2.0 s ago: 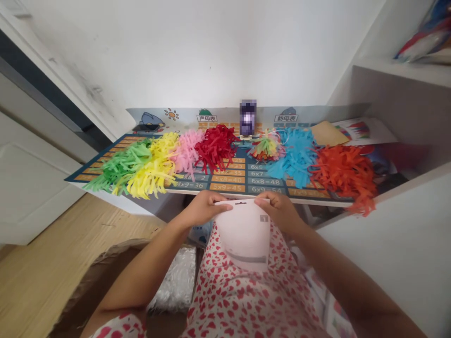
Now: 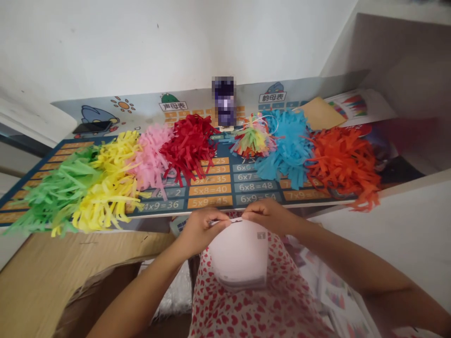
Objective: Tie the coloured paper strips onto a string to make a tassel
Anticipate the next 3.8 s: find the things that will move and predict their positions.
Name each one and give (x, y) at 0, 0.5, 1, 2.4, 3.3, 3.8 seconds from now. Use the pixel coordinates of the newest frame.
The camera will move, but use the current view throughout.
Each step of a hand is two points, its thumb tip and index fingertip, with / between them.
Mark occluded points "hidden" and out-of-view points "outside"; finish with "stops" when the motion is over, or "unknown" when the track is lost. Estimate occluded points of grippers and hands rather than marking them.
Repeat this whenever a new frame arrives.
white printed packaging bag: (240, 252) (235, 251) (234, 260) (227, 263) (240, 247) (249, 245)
left hand: (231, 221)/(231, 226) (234, 218)/(226, 231) (232, 224)/(233, 230) (213, 234)/(222, 240) (211, 227)/(217, 230) (233, 220)/(234, 231)
right hand: (243, 216)/(244, 225) (240, 219)/(241, 227) (237, 224)/(238, 229) (222, 231)/(222, 232) (261, 220)/(261, 229) (266, 221)/(266, 233)

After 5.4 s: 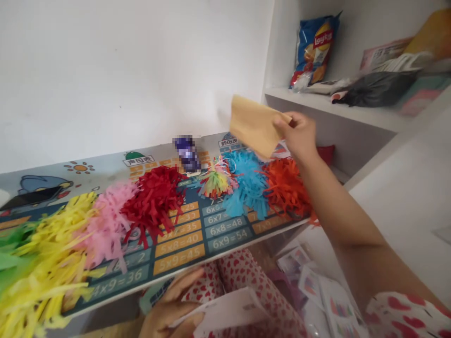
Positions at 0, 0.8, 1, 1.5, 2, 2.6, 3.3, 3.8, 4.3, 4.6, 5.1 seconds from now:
white printed packaging bag: (229, 317) outside outside outside outside outside outside outside outside outside outside
tan paper sheet: (257, 126) (174, 326) (179, 321) (175, 337) (194, 335) outside outside outside outside outside outside
left hand: (197, 311)/(201, 320) outside outside outside outside outside outside outside outside outside outside
right hand: (275, 122)/(274, 124) (201, 285)/(197, 280) (208, 274)/(210, 284) (187, 317)/(191, 293) (174, 324)/(198, 312) outside outside (229, 318)/(232, 316) (230, 327)/(229, 327) outside outside

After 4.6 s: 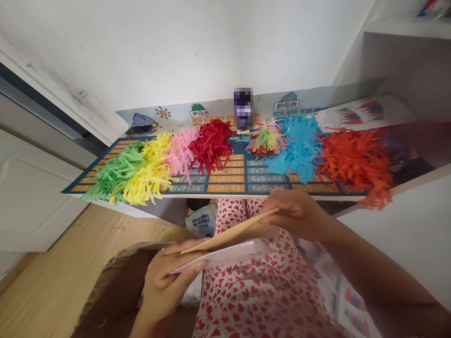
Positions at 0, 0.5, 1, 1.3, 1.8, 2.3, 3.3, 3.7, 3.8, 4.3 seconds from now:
white printed packaging bag: (225, 256) (237, 251) (241, 252) (239, 249) (224, 261) (255, 261) (249, 260) (249, 259) (250, 258) (251, 255)
tan paper sheet: (233, 232) (226, 243) (230, 242) (230, 238) (236, 237) (237, 253) (232, 237) (232, 235) (232, 235) (234, 239)
left hand: (201, 259)/(208, 255) (210, 263)/(221, 259) (214, 263)/(224, 260) (207, 258)/(216, 254) (194, 263)/(199, 260) (228, 267)/(243, 263) (229, 252)/(234, 250) (229, 251)/(235, 248) (229, 250)/(234, 248) (228, 255)/(236, 251)
right hand: (262, 217)/(263, 220) (248, 233)/(251, 232) (246, 237)/(247, 236) (255, 227)/(262, 232) (267, 216)/(275, 228) (249, 249)/(256, 247) (240, 234)/(242, 232) (238, 231)/(244, 232) stops

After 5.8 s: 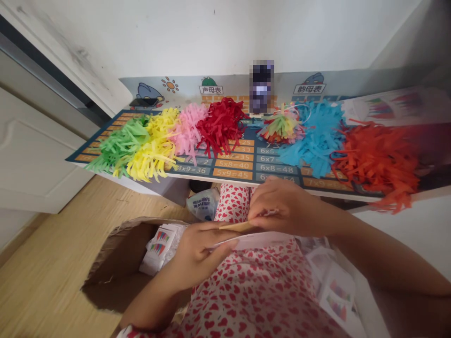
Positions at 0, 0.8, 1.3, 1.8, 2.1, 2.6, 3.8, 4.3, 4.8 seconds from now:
white printed packaging bag: (256, 240) (249, 240) (250, 238) (247, 238) (243, 217) (248, 203) (250, 211) (272, 226) (283, 198)
tan paper sheet: (238, 227) (252, 201) (244, 204) (242, 203) (242, 182) (249, 177) (251, 177) (242, 173) (207, 112)
left hand: (235, 242)/(246, 237) (239, 219)/(240, 223) (240, 220)/(244, 221) (236, 217)/(239, 218) (225, 204)/(229, 201) (232, 204)/(236, 201) (228, 209)/(229, 205) (218, 191)/(221, 183) (208, 144)/(197, 131)
right hand: (249, 218)/(255, 226) (257, 197)/(258, 199) (248, 201)/(249, 203) (249, 200)/(255, 203) (267, 200)/(272, 205) (246, 204)/(249, 207) (274, 207)/(285, 207) (295, 233)/(289, 235) (300, 214)/(293, 207)

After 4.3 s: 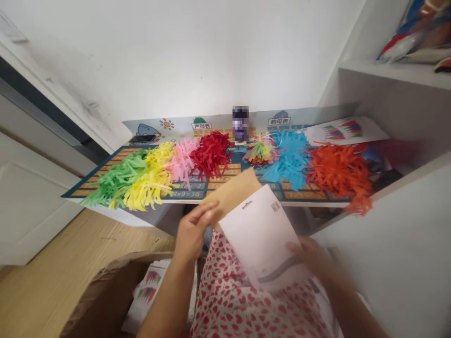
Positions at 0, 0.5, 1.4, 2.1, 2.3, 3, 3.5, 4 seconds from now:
white printed packaging bag: (264, 239) (268, 211) (227, 183) (229, 179) stops
tan paper sheet: (233, 192) (199, 144) stops
multicoloured tassel bundle: (261, 150) (261, 150) (259, 140) (261, 212) (260, 211) (260, 209) (260, 207) (255, 208)
left hand: (210, 208)/(213, 202) (201, 170)/(192, 161) (240, 211)/(236, 193) (240, 201)/(236, 186) (242, 199)/(237, 186) (241, 200)/(240, 186) stops
right hand: (284, 243)/(281, 247) (283, 223)/(279, 219) (251, 145)/(257, 137) (276, 236)/(265, 226) (275, 235)/(264, 226) (269, 213)/(263, 210) (269, 208)/(262, 200) (259, 220)/(252, 203)

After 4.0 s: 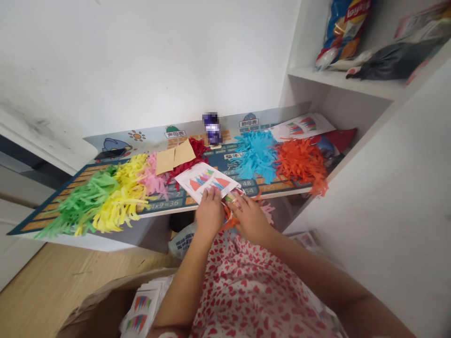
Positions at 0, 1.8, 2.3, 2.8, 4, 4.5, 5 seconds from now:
white printed packaging bag: (207, 182) (215, 184) (217, 190) (224, 190) (224, 191) (247, 207) (237, 231)
multicoloured tassel bundle: (234, 207) hidden hidden hidden hidden (247, 203) (230, 211)
left hand: (218, 200)/(219, 189) (223, 202)/(225, 186) (219, 193)/(215, 183) (213, 174)/(207, 169) (233, 193)/(231, 175) (242, 194)/(242, 166) (222, 203)/(227, 204)

